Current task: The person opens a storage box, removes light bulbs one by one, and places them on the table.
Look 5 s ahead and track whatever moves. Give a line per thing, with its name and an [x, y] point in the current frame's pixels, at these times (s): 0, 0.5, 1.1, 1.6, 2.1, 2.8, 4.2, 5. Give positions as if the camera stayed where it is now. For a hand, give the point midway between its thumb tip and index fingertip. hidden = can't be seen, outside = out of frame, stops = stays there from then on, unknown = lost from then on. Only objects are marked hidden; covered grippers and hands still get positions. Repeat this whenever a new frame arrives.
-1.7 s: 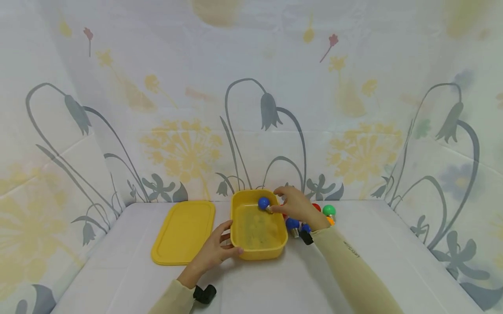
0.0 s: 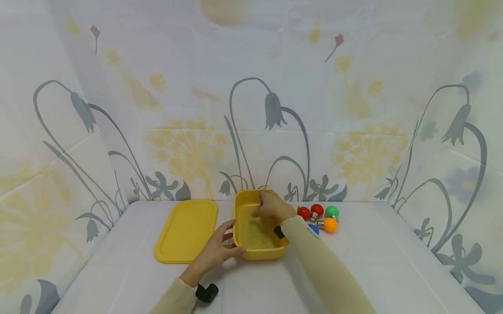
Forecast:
blue light bulb: [263, 203] [261, 206] [256, 209] [254, 213] [252, 207] [282, 203] [331, 235] [330, 235]
right hand: [257, 205] [257, 206] [252, 212] [252, 216] [250, 209] [280, 204] [327, 234] [326, 235]

